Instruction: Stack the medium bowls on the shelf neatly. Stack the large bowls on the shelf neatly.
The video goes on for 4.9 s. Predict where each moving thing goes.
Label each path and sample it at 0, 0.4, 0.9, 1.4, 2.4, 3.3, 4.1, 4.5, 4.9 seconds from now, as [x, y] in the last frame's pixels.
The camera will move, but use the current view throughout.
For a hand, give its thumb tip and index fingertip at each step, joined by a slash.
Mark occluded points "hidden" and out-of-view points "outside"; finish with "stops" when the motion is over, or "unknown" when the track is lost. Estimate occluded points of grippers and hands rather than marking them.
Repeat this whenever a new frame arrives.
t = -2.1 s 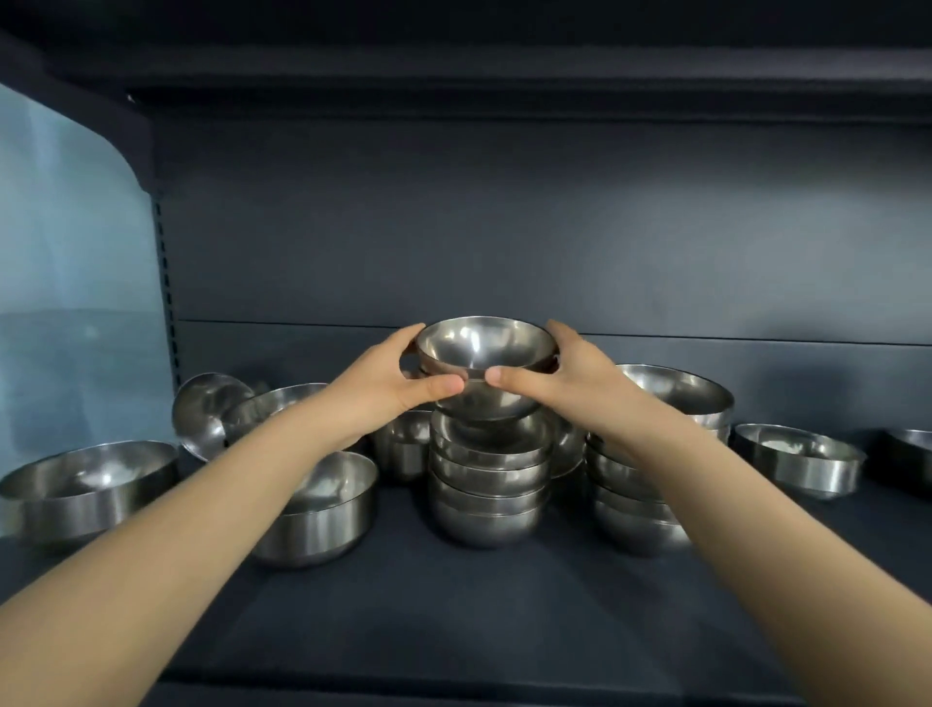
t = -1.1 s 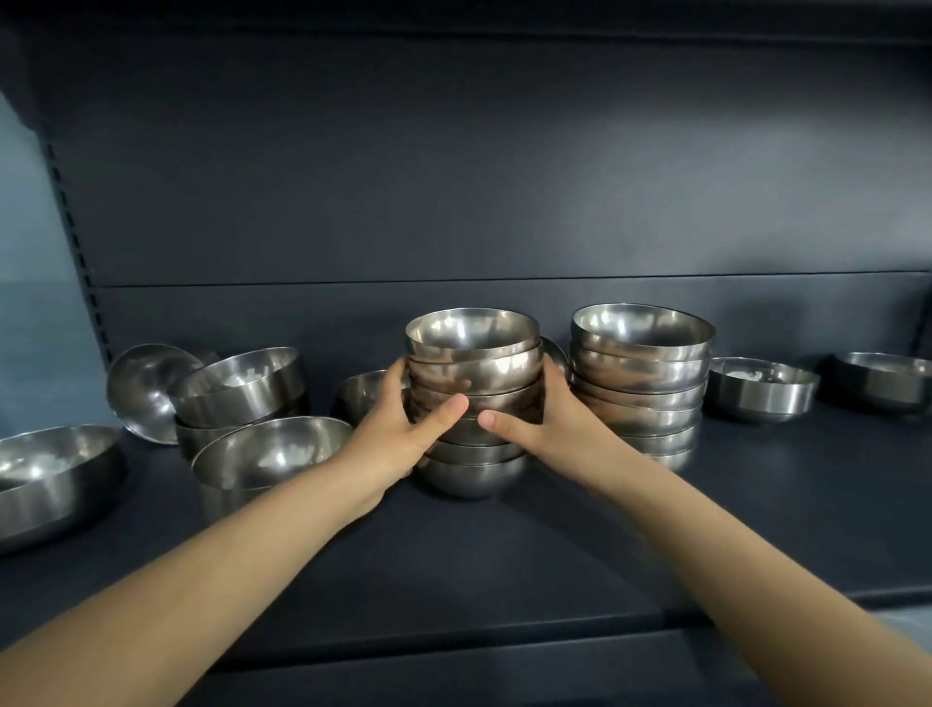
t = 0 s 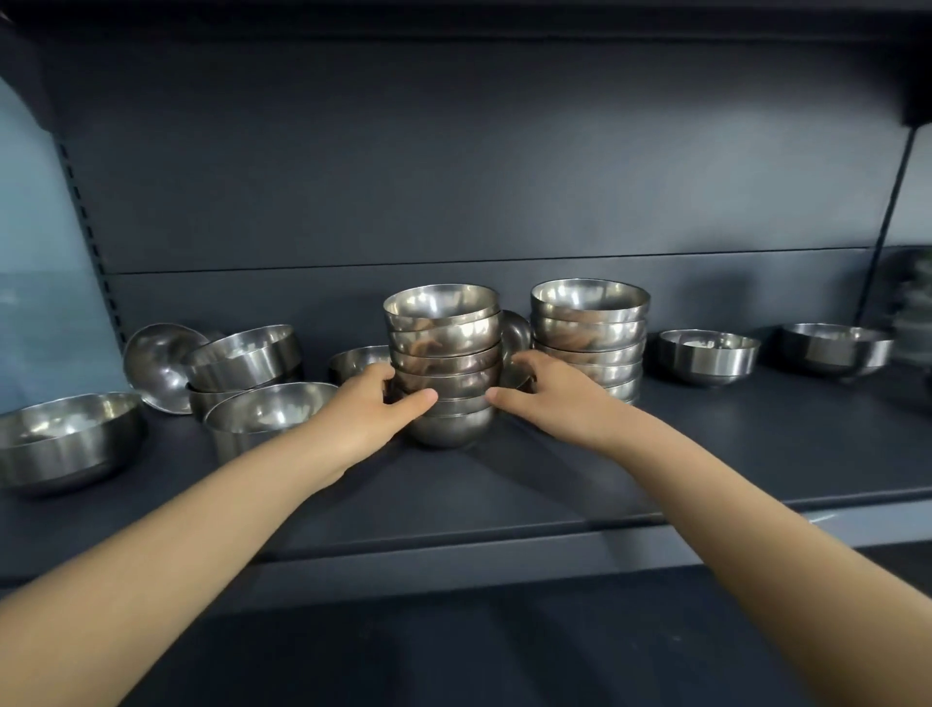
straight-sided steel bowl: [834, 350] [834, 350] [834, 350] [834, 350] [831, 347] [760, 281] [707, 328] [728, 332] [805, 336]
straight-sided steel bowl: [706, 357] [706, 357] [706, 357] [706, 357] [706, 357] [706, 357] [716, 365] [739, 369] [821, 384]
left hand: [436, 388]/[404, 367] [589, 449]/[573, 443] outside/[900, 440] [769, 343]/[736, 338] [812, 325]/[785, 339] [768, 267]/[735, 284] [703, 317]/[665, 325] [752, 337]/[704, 320] [818, 358]/[753, 318]
right hand: [484, 391]/[501, 364] [688, 452]/[665, 410] outside [830, 356]/[831, 351] [819, 343]/[882, 348] [783, 283]/[810, 275] [730, 344]/[733, 320] [746, 358]/[744, 325] [840, 363]/[831, 322]

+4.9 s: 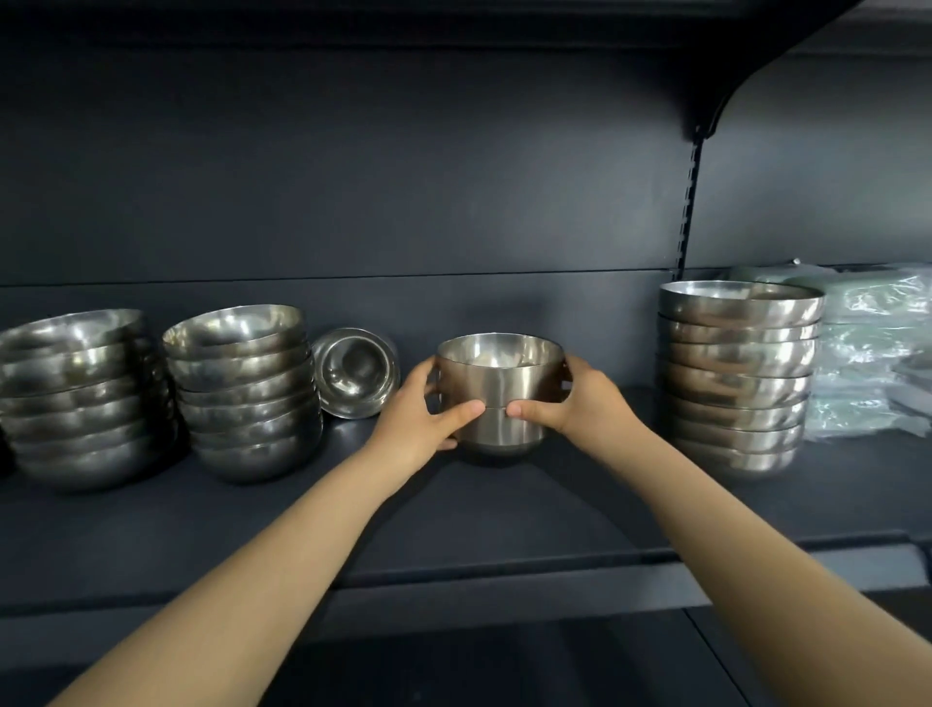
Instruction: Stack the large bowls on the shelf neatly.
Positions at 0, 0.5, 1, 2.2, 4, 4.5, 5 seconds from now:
stack of six rounded steel bowls: [245, 392] [245, 392] [245, 392] [245, 392] [424, 317] [495, 346] [494, 352]
straight-sided steel bowl: [499, 372] [443, 434] [432, 434] stops
straight-sided steel bowl: [499, 427] [449, 500] [438, 499] [430, 504] stops
left hand: [481, 400]/[444, 350] [410, 468]/[373, 398] [398, 474]/[359, 407] [177, 430]/[171, 406] [429, 373]/[365, 281] unknown
right hand: [502, 406]/[533, 357] [451, 482]/[493, 408] [433, 485]/[483, 415] [318, 404]/[332, 369] [437, 329]/[442, 278] [509, 354]/[513, 313] [509, 353]/[522, 316]

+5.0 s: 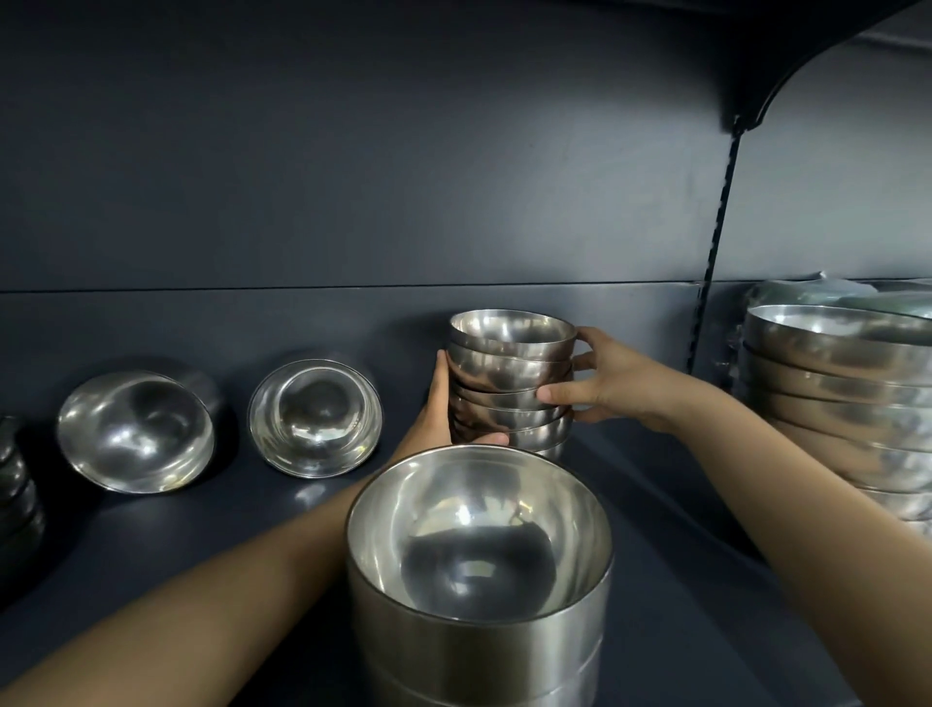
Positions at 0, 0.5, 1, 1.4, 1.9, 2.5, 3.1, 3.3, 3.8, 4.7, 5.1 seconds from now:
straight-sided steel bowl: [316, 417] [316, 417] [316, 417] [316, 417] [316, 417] [317, 416] [312, 393] [296, 350] [326, 303] [478, 473] [475, 472]
left hand: [502, 411]/[455, 342] [451, 357]/[458, 379] [348, 426]/[355, 420] [100, 483]/[113, 474] [212, 380]/[202, 357] [284, 403]/[271, 353] [257, 389]/[243, 318] [226, 354]/[197, 258] [119, 262]/[91, 150] [377, 404]/[401, 431] [379, 441]/[406, 425]
right hand: [536, 395]/[544, 342] [539, 395]/[558, 336] [543, 368]/[562, 324] [318, 477]/[357, 379] [295, 400]/[318, 342] [344, 408]/[338, 350] [349, 376]/[341, 322] [347, 323]/[352, 271] [470, 240]/[435, 227] [559, 452]/[553, 478] [578, 450]/[551, 474]

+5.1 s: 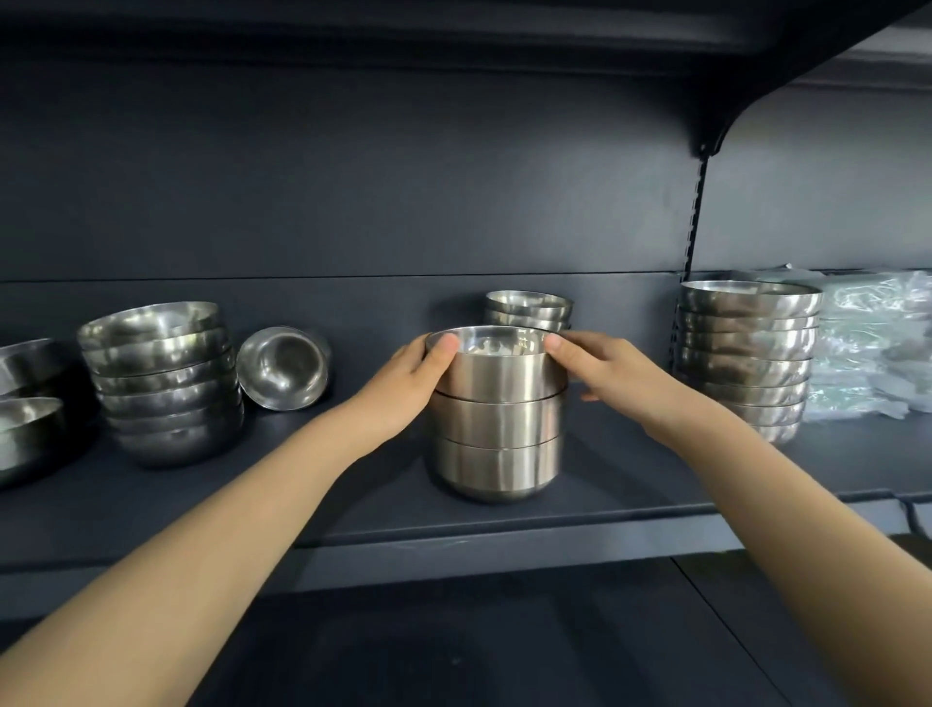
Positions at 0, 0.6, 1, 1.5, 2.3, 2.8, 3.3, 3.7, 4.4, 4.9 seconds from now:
nested pair of rounded steel bowls: [153, 337] [153, 337] [153, 337] [153, 337] [148, 336] [225, 324] [367, 318] [371, 318] [373, 316] [365, 317]
stack of four rounded steel bowls: [172, 415] [172, 415] [172, 415] [172, 415] [164, 414] [237, 401] [372, 383] [376, 382] [376, 380] [340, 380]
left hand: [449, 332]/[459, 340] [436, 332]/[425, 323] [259, 377]/[260, 367] [11, 417]/[25, 406] [158, 416]/[103, 341] [244, 405]/[192, 323] [370, 387]/[340, 315] [372, 385]/[340, 320] [366, 382]/[332, 322] [265, 380]/[274, 364]
right hand: [543, 335]/[535, 358] [535, 325]/[537, 304] [348, 346]/[362, 302] [178, 396]/[206, 386] [150, 394]/[203, 327] [219, 379]/[275, 320] [347, 366]/[426, 313] [349, 364]/[420, 327] [366, 362]/[442, 323] [325, 380]/[368, 355]

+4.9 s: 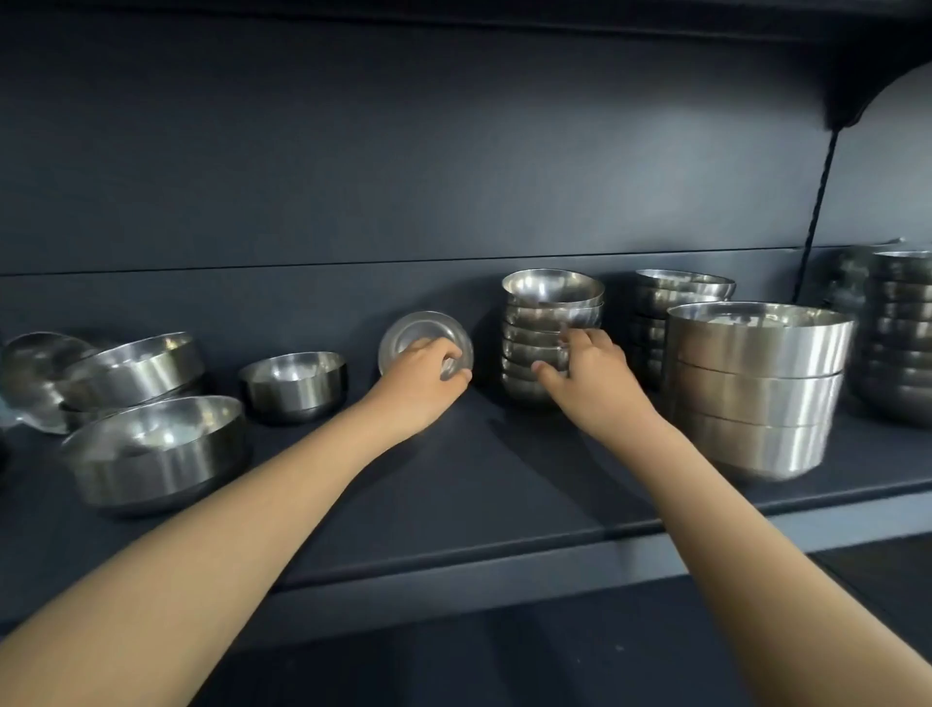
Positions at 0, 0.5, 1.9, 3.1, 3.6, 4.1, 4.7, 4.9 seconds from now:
straight-sided steel bowl: [44, 379] [44, 379] [44, 379] [67, 383] [27, 363] [52, 262] [153, 346] [149, 345]
left hand: [468, 367]/[460, 351] [213, 451]/[221, 447] [69, 384]/[104, 350] [15, 364]/[24, 342] outside outside [93, 310]/[98, 328] [88, 306]/[94, 326]
right hand: [537, 364]/[564, 338] [319, 456]/[366, 415] [112, 380]/[174, 332] [76, 356]/[101, 345] [50, 345]/[47, 328] [99, 220]/[110, 242] [190, 308]/[197, 332] [189, 306]/[193, 331]

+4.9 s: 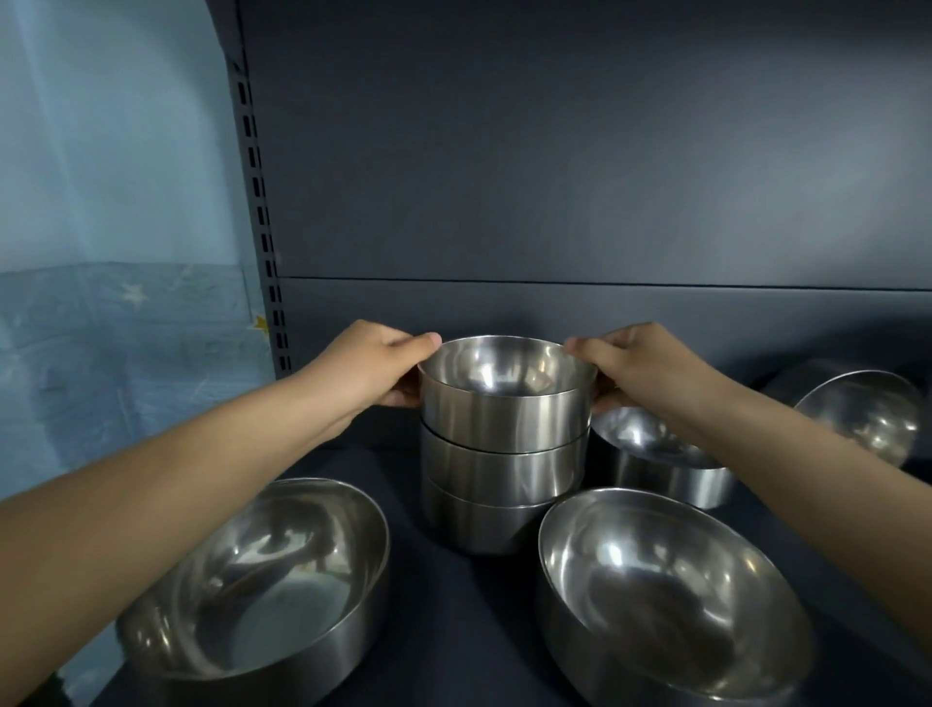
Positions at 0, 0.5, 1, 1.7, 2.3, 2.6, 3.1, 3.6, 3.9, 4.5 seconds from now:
straight-sided steel bowl: [670, 601] [670, 601] [670, 601] [670, 601] [653, 606] [508, 555] [243, 524] [265, 529] [287, 528] [541, 201]
straight-sided steel bowl: [255, 595] [255, 595] [255, 595] [255, 595] [255, 595] [255, 595] [255, 595] [273, 634] [292, 654] [532, 303]
left hand: [439, 333]/[448, 362] [438, 322]/[431, 354] [439, 356]/[441, 368] [690, 648]/[611, 566] [666, 668]/[587, 546] [464, 619]/[411, 436] [139, 581]/[150, 469] [169, 649]/[173, 526] [190, 704]/[199, 523] [509, 226]/[477, 219]
right hand: [562, 340]/[567, 378] [557, 341]/[572, 366] [652, 376]/[666, 383] [764, 661]/[739, 552] [728, 693]/[737, 573] [550, 645]/[606, 531] [203, 576]/[310, 466] [257, 647]/[390, 433] [276, 696]/[405, 420] [567, 245]/[587, 194]

